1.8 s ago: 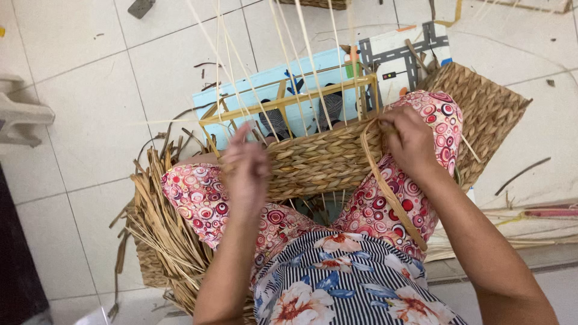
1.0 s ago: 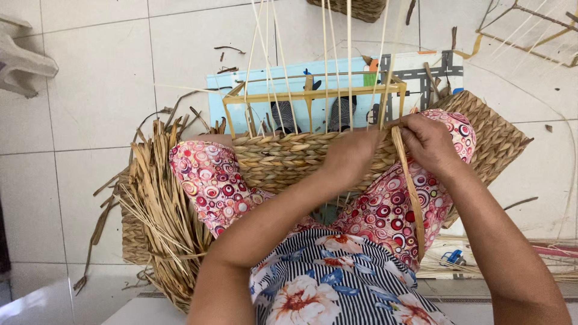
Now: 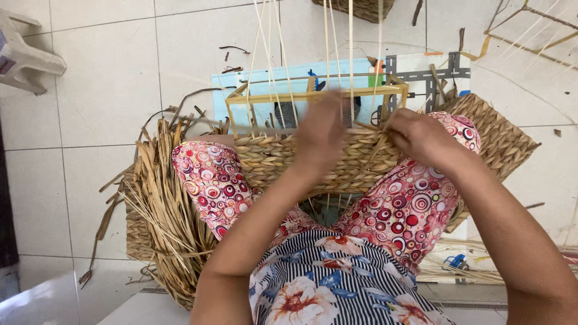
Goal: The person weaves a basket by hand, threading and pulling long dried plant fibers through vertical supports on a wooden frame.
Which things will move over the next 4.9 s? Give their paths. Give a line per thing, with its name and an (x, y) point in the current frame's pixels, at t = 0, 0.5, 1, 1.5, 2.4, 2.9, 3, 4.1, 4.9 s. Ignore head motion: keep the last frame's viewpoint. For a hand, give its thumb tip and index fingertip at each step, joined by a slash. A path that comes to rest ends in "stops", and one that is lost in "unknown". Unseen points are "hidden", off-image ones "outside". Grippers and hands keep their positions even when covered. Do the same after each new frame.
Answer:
woven basket on frame: (312, 149) (313, 150) (315, 150) (316, 149) (320, 151) (340, 142) (348, 138) (340, 143) (336, 145)
wide tan fiber strand: (370, 162) (289, 156) (273, 154) (312, 70) (340, 157) (349, 143) (359, 148) (352, 157) (349, 159)
gray-brown fiber strand: (248, 130) hidden hidden hidden hidden (242, 188) (250, 187) (254, 187) (255, 190)
left hand: (341, 118)/(343, 90) (369, 153)/(369, 139) (348, 132)/(352, 127) (375, 121)/(377, 117) (285, 193)/(286, 187) (155, 215)/(153, 213) (173, 198)/(173, 196) (189, 184)/(187, 178) (173, 155)/(173, 152)
right hand: (388, 137)/(381, 128) (385, 120)/(386, 121) (370, 131)/(377, 129) (389, 132)/(388, 128) (380, 127)/(378, 122) (410, 120)/(409, 113) (420, 121)/(412, 117) (399, 143)/(397, 142) (388, 140)/(387, 139)

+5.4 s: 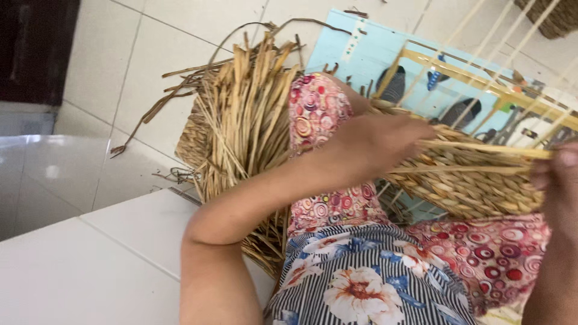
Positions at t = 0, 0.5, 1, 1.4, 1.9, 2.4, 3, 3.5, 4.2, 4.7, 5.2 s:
woven basket on frame: (461, 153) (464, 154) (426, 147) (429, 151) (431, 149) (425, 148) (427, 145) (424, 146) (434, 147) (420, 148) (422, 146)
gray-brown fiber strand: (325, 157) (324, 161) (322, 166) (306, 169) (310, 165) (303, 167) (305, 164) (315, 173) hidden hidden (348, 130)
long golden fiber strand: (479, 148) (369, 128) (356, 134) (359, 139) (357, 138) (357, 134) (362, 128) (367, 127) (360, 120) (376, 130) (336, 145)
left hand: (425, 146)/(436, 128) (515, 158)/(518, 148) (480, 153)/(484, 157) (473, 145)/(472, 142) (483, 157)/(481, 153) (484, 161)/(490, 154) (486, 158)/(499, 151) (459, 178)/(470, 168) (474, 120)/(488, 111) (460, 143)/(475, 129) (493, 177)/(503, 174)
right hand: (543, 161)/(533, 144) (523, 161)/(532, 157) (514, 159)/(520, 158) (505, 169)/(513, 166) (536, 183)/(565, 157) (487, 183)/(491, 180) (513, 145)/(508, 142) (502, 156)/(505, 151) (484, 153)/(490, 148) (485, 151)/(496, 149) (476, 149)/(477, 151)

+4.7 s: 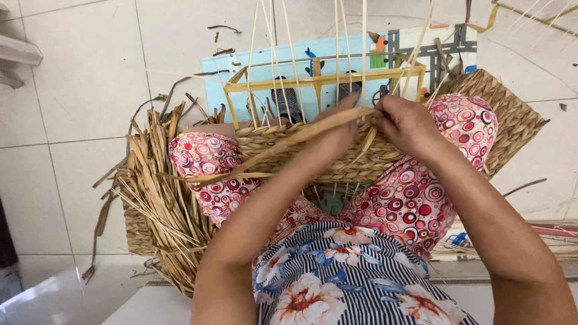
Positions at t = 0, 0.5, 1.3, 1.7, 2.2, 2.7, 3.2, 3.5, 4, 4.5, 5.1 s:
woven basket on frame: (323, 142) (325, 140) (330, 140) (330, 139) (331, 139) (327, 138) (329, 139) (331, 139) stops
wide tan fiber strand: hidden hidden hidden hidden hidden (292, 94) (282, 78) hidden hidden hidden hidden
gray-brown fiber strand: hidden (257, 156) (274, 138) (282, 129) hidden hidden hidden (338, 150) (314, 133) (289, 115) (283, 100)
long golden fiber strand: (280, 144) (252, 173) (240, 174) (248, 168) (230, 145) (278, 147) (253, 141) (242, 159) (236, 116) (225, 107) (341, 208)
left hand: (352, 123)/(358, 106) (376, 145)/(387, 137) (326, 124)/(331, 120) (345, 155)/(336, 139) (319, 125)/(324, 118) (357, 118)/(356, 120) (367, 159)/(366, 143) (324, 124)/(327, 123) (317, 125)/(320, 112) (311, 127)/(313, 118) (334, 121)/(335, 107)
right hand: (372, 121)/(380, 115) (365, 122)/(368, 124) (373, 117)/(371, 114) (371, 111)/(374, 111) (354, 129)/(360, 108) (365, 122)/(369, 115) (355, 123)/(353, 117) (357, 118)/(353, 112) (359, 111)/(367, 102) (345, 118)/(349, 113) (353, 120)/(355, 115)

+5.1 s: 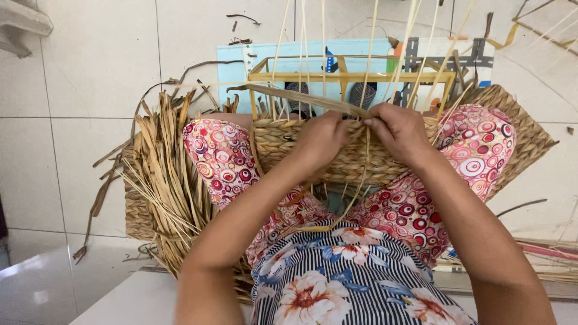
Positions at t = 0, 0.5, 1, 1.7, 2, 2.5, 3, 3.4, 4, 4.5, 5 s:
wide tan fiber strand: hidden hidden (420, 51) (363, 68) (342, 74) (308, 84) (313, 72) (316, 67) (351, 75) (380, 81) hidden
gray-brown fiber strand: (298, 96) (354, 166) (305, 156) (242, 143) (238, 149) (257, 122) (301, 122) (347, 167) (314, 181) (316, 181) (289, 216)
long golden fiber strand: (348, 208) (294, 205) (337, 198) (319, 156) (311, 138) (297, 107) (301, 99) (297, 98) (306, 74) (300, 76) (342, 128)
left hand: (348, 120)/(349, 107) (381, 178)/(382, 156) (349, 135)/(339, 98) (329, 139)/(343, 131) (310, 126)/(316, 120) (302, 136)/(306, 126) (282, 127)/(285, 116) (314, 235)/(321, 221) (378, 80)/(396, 62) (339, 105)/(343, 88) (337, 157)/(341, 152)
right hand: (366, 121)/(369, 116) (356, 118)/(359, 116) (362, 129)/(353, 118) (361, 110)/(360, 105) (350, 121)/(360, 112) (349, 109)/(354, 110) (352, 106)/(356, 107) (354, 103)/(358, 104) (355, 111)/(362, 106) (353, 120)/(347, 113) (341, 120)/(352, 120)

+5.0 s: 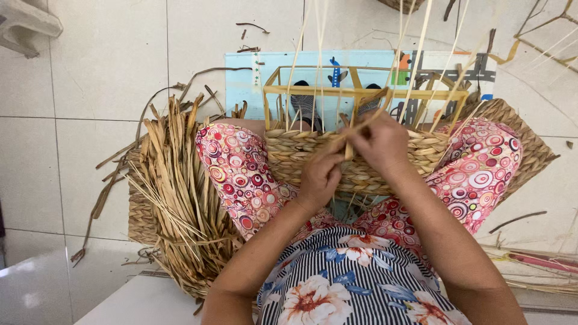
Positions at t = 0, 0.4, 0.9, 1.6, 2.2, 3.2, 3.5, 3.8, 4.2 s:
gray-brown fiber strand: (294, 221) (299, 218) (319, 191) (321, 115) (280, 104) (254, 125) (251, 123) (253, 120) hidden
long golden fiber strand: (348, 135) (333, 143) (264, 139) (310, 141) (342, 143) (324, 159) (326, 160) hidden hidden
left hand: (342, 164)/(346, 160) (313, 131)/(309, 131) (170, 145)/(176, 137) (306, 117)/(307, 111) (319, 160)/(320, 157) (306, 126)/(305, 113) (300, 136)/(296, 133) (317, 137)/(314, 139) (301, 131)/(306, 125)
right hand: (347, 128)/(358, 128) (294, 182)/(288, 173) (368, 131)/(369, 121) (360, 123)/(360, 117) (349, 122)/(353, 119) (340, 130)/(337, 125) (347, 117)/(342, 113) (346, 121)/(344, 117) (331, 133)/(336, 126)

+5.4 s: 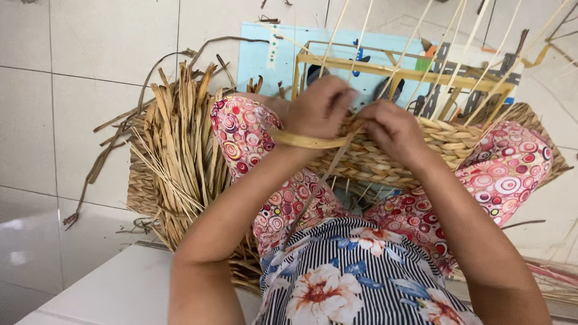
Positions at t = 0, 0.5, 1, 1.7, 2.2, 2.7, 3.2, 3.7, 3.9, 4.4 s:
gray-brown fiber strand: (321, 183) (318, 178) (320, 176) (261, 123) (294, 71) (321, 57) (346, 134) (259, 102) (264, 106) (279, 121)
long golden fiber strand: (307, 142) (243, 68) (282, 116) (244, 108) (324, 139) (318, 183) (304, 214) (317, 183) (325, 176) (322, 185)
left hand: (355, 98)/(347, 96) (331, 115)/(328, 84) (205, 94)/(198, 79) (324, 113)/(324, 110) (283, 179)/(286, 169) (347, 105)/(351, 90) (341, 146)/(340, 147) (306, 110)/(302, 91) (306, 116)/(307, 111) (185, 144)/(189, 144)
right hand: (363, 127)/(361, 121) (351, 121)/(346, 111) (355, 110)/(353, 105) (349, 112)/(358, 107) (346, 109)/(351, 108) (352, 114)/(352, 110) (351, 108)/(352, 99) (349, 121)/(337, 112) (348, 103)/(345, 101) (355, 106)/(360, 96)

